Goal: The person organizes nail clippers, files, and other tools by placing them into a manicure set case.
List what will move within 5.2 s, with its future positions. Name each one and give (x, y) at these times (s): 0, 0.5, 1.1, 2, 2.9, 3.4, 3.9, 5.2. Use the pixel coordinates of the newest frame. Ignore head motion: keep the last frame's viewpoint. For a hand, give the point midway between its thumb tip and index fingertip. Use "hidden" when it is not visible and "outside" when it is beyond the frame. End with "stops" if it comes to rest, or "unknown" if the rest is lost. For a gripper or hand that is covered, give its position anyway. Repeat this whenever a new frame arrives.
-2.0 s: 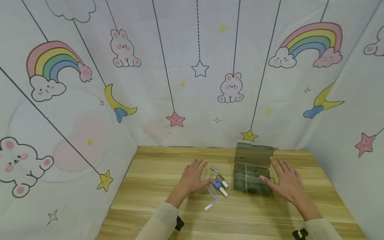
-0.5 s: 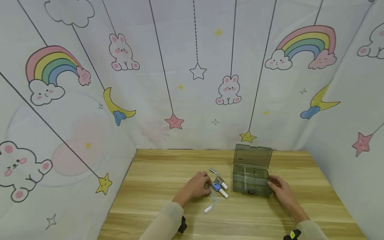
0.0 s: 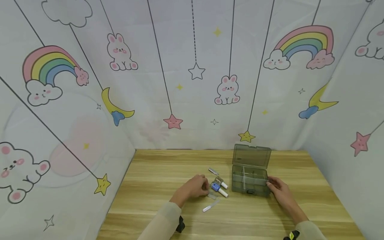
clear glass nail file: (212, 192) (212, 192) (211, 189) (237, 181) (258, 181) (259, 182) hidden hidden
left hand: (205, 189) (205, 190) (203, 186) (229, 180) (248, 180) (250, 181) (243, 179) (203, 184)

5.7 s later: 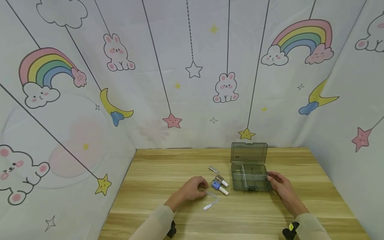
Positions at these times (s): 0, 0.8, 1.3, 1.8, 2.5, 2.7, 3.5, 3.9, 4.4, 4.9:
clear glass nail file: (211, 194) (210, 193) (212, 193) (213, 190) (233, 179) (240, 177) (256, 177) (260, 178) (260, 179) hidden
left hand: (203, 189) (204, 191) (204, 191) (205, 188) (225, 178) (231, 176) (247, 176) (251, 177) (252, 178) (247, 177)

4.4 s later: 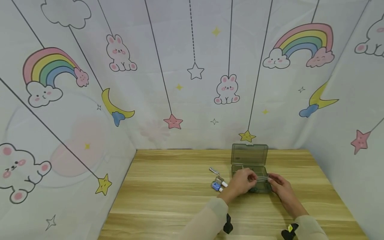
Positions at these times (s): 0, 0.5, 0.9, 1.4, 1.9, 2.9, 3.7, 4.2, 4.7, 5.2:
white-handled metal nail file: (211, 206) (211, 206) (211, 206) (211, 206) (211, 206) (214, 202) (217, 200) (229, 191) (242, 184) (252, 182)
left hand: (253, 180) (248, 179) (231, 182) (215, 190) (209, 198) (208, 201) (212, 197) (223, 189) (236, 183) (246, 182)

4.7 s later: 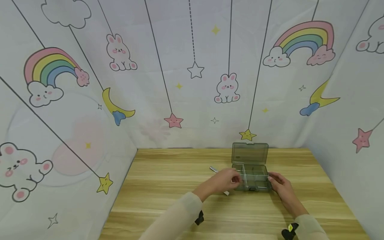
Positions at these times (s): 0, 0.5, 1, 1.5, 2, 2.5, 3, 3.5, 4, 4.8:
white-handled metal nail file: (242, 183) (253, 181) (258, 181) (260, 181) (259, 182) (254, 183) stops
left hand: (236, 182) (246, 181) (251, 180) (254, 180) (255, 180) (245, 179) (229, 178) (220, 177) stops

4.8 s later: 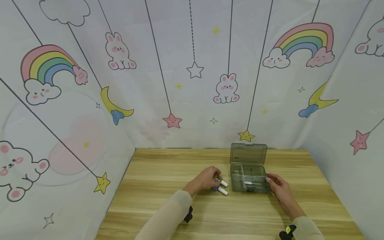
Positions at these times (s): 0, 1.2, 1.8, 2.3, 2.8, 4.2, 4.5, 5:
clear nail polish bottle: (221, 181) (236, 175) (248, 171) stops
left hand: (217, 177) (231, 174) (242, 169) (246, 170) (244, 170) (218, 183) (216, 185) (215, 185)

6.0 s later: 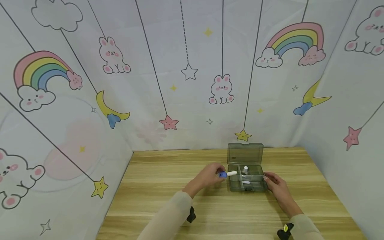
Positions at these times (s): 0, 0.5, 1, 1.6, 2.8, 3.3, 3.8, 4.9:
blue nail polish bottle: (227, 174) (236, 170) (238, 169) (250, 169) (260, 165) (258, 166) (257, 170) (257, 170)
left hand: (221, 174) (229, 170) (233, 168) (244, 169) (255, 166) (255, 167) (247, 165) (212, 167)

